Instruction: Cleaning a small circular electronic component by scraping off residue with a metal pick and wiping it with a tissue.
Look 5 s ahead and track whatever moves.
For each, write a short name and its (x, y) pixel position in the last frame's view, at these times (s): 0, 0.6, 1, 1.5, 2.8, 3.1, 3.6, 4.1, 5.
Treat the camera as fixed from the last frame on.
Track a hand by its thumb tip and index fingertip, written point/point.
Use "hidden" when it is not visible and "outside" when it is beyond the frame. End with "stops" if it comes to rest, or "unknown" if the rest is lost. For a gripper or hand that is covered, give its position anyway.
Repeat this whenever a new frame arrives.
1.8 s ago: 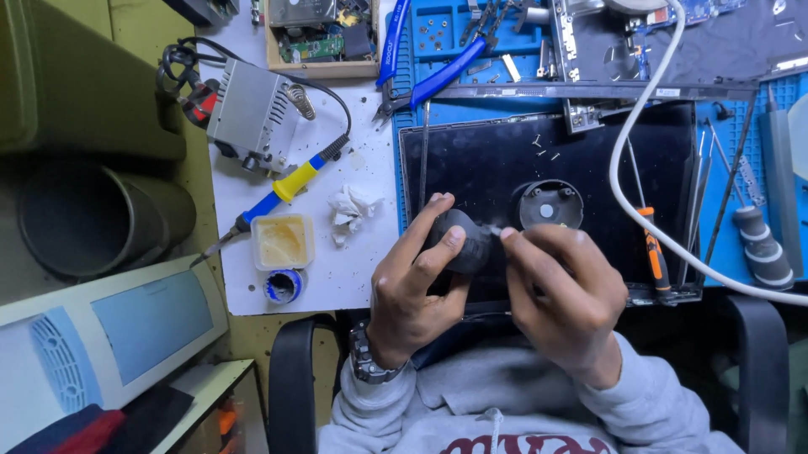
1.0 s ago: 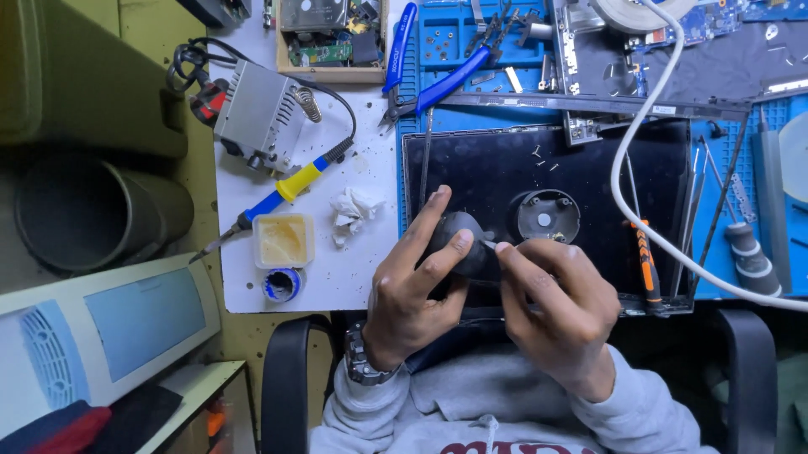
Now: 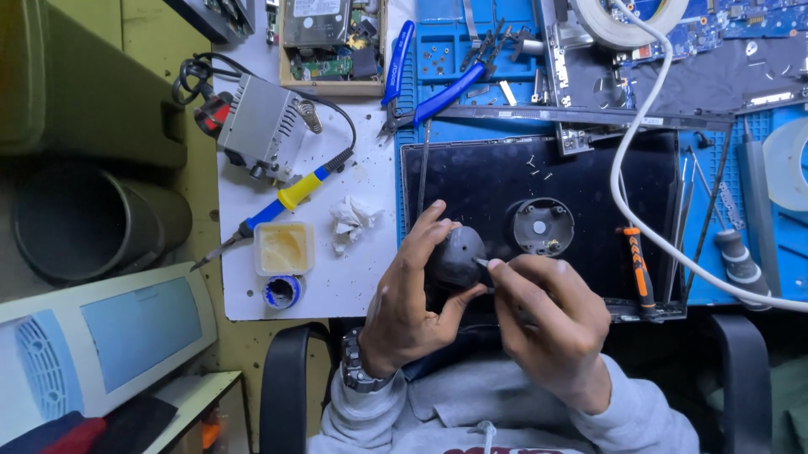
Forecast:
thin metal pick: (484, 262) (480, 265) (478, 245) (476, 265) (485, 251) (482, 249) (485, 254) stops
right hand: (502, 272)/(495, 260) (507, 274)/(493, 265) (511, 256)/(489, 246) (501, 276)/(487, 264) (511, 265)/(497, 250) (509, 262)/(494, 249) (513, 266)/(499, 254) (519, 265)/(504, 252) (521, 269)/(503, 252)

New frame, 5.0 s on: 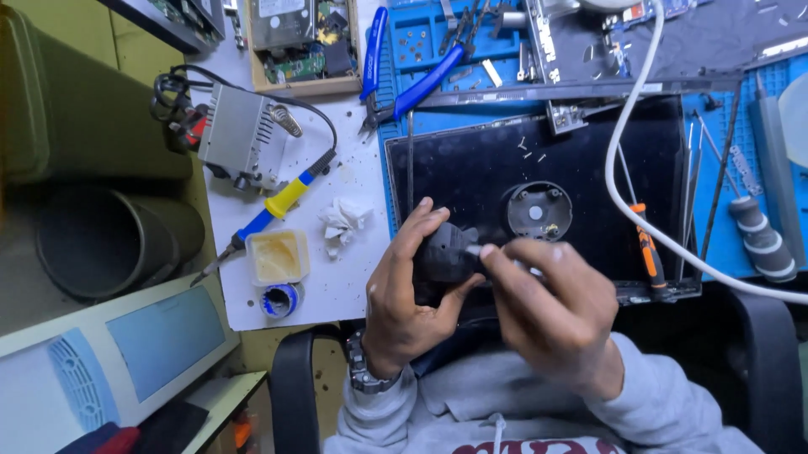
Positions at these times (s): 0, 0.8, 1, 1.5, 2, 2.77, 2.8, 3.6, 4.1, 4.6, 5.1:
thin metal pick: (475, 250) (476, 227) (472, 244) (472, 250) (472, 244) (473, 247) (476, 236) (476, 242) (482, 232) stops
right hand: (508, 264)/(488, 248) (504, 239)/(491, 231) (501, 257)/(485, 246) (502, 261)/(485, 250) (504, 255)/(486, 245) (505, 253)/(490, 243) (503, 253)/(490, 242) (503, 252)/(489, 241) (501, 246)/(494, 237) (505, 242)/(493, 234) (499, 245)/(489, 240)

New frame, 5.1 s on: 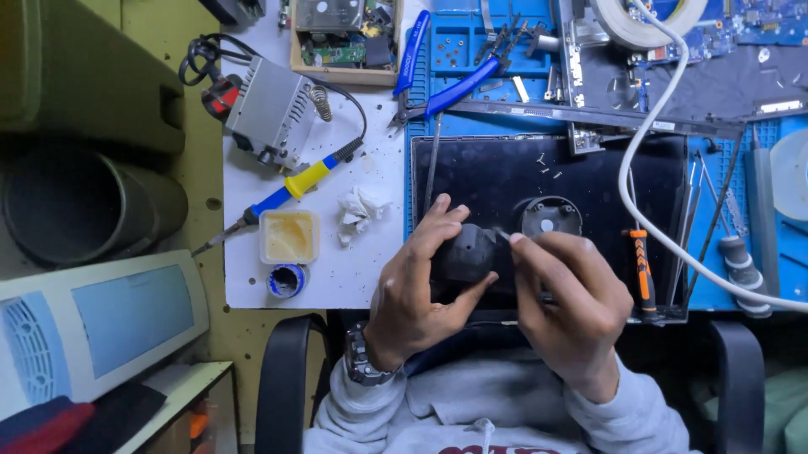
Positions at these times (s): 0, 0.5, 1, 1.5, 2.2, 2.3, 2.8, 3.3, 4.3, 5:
black rounded plastic housing: (463, 252) (464, 251) (465, 251) (471, 251) (472, 255) (470, 252) (472, 254) (485, 253) (477, 251) (477, 253)
thin metal pick: (505, 236) (488, 254) (491, 249) (503, 232) (495, 248) (504, 221) (498, 245) (510, 252) (513, 223) (502, 251)
left hand: (495, 275)/(460, 230) (485, 272)/(448, 217) (484, 272)/(458, 225) (485, 270)/(465, 223) (475, 268)/(468, 224) (480, 269)/(464, 223) (477, 271)/(464, 225) (488, 268)/(481, 225) (484, 266)/(473, 223) (482, 268)/(471, 225)
right hand: (524, 246)/(515, 240) (519, 259)/(500, 252) (519, 253)/(501, 248) (524, 237)/(514, 233) (519, 254)/(505, 248) (527, 227)/(516, 224) (529, 255)/(510, 245) (546, 272)/(523, 255) (538, 235)/(526, 227) (535, 265)/(514, 252)

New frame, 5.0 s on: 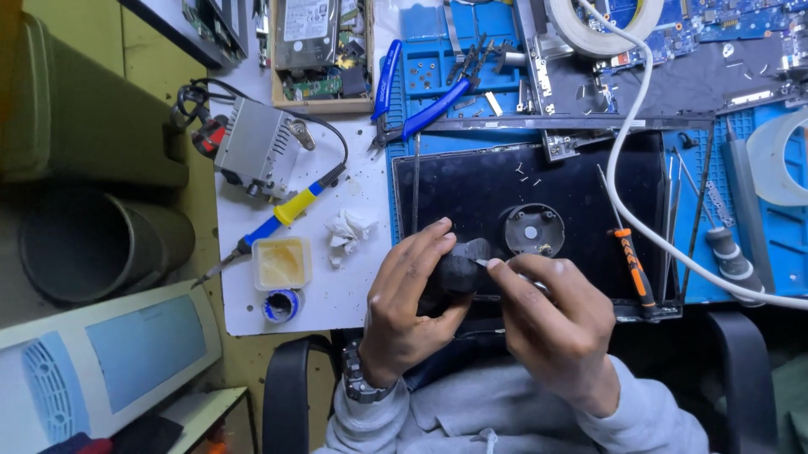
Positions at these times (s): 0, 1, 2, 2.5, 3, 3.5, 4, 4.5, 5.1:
thin metal pick: (482, 262) (497, 235) (493, 248) (500, 247) (498, 239) (489, 251) (491, 255) (489, 246) (495, 246)
right hand: (516, 274)/(493, 263) (520, 246)/(510, 237) (522, 263)/(505, 251) (531, 264)/(511, 251) (526, 253)/(511, 244) (520, 263)/(502, 252) (521, 267)/(503, 256) (520, 260)/(502, 250) (530, 264)/(507, 250)

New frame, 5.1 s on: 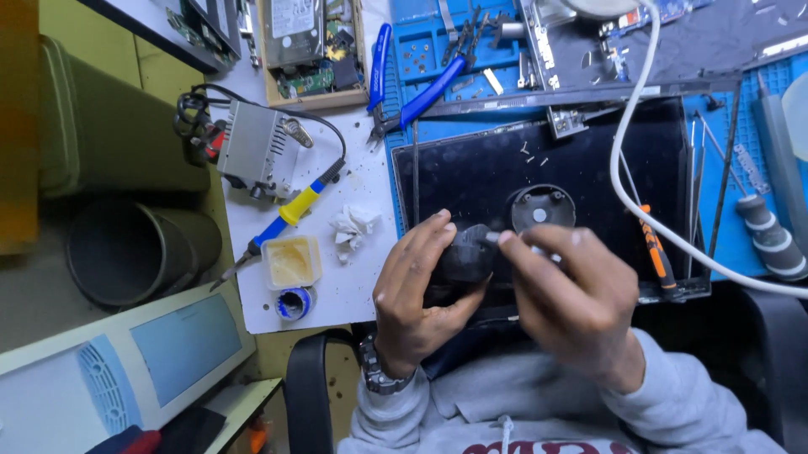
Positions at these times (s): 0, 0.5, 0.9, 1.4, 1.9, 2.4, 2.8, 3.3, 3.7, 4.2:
thin metal pick: (494, 236) (496, 226) (483, 256) (492, 251) (494, 232) (491, 246) (487, 233) (476, 253) (485, 243) (482, 235)
left hand: (484, 268)/(452, 231) (467, 265)/(456, 237) (466, 270)/(442, 230) (466, 272)/(444, 231) (466, 272)/(443, 233) (466, 279)/(450, 220) (481, 267)/(446, 225) (477, 266)/(439, 226) (481, 269)/(444, 231) (474, 275)/(447, 229)
right hand: (531, 253)/(505, 239) (521, 233)/(507, 228) (516, 257)/(494, 251) (517, 257)/(504, 254) (515, 238)/(504, 236) (513, 254)/(501, 246) (509, 239)/(496, 234) (496, 256)/(484, 252) (505, 250)/(495, 243) (507, 241)/(484, 234)

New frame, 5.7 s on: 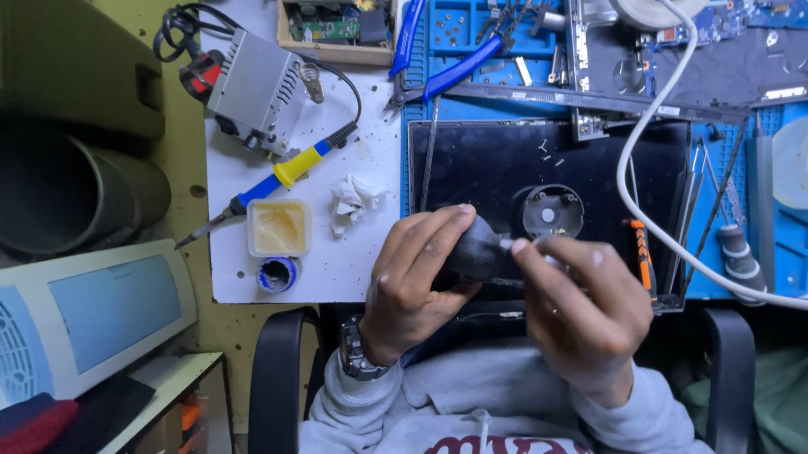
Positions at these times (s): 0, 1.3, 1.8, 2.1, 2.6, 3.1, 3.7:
thin metal pick: (506, 243) (517, 232) (512, 235) (513, 227) (507, 251) (510, 251) (515, 228)
left hand: (481, 258)/(468, 213) (491, 252)/(474, 211) (490, 253)/(476, 212) (488, 255)/(473, 211) (496, 262)/(465, 213) (498, 261)/(467, 211) (490, 258)/(466, 214)
right hand: (544, 255)/(519, 245) (560, 249)/(529, 234) (551, 254)/(520, 240) (552, 241)/(524, 231) (549, 265)/(520, 251) (547, 263)/(522, 254) (554, 245)/(529, 232)

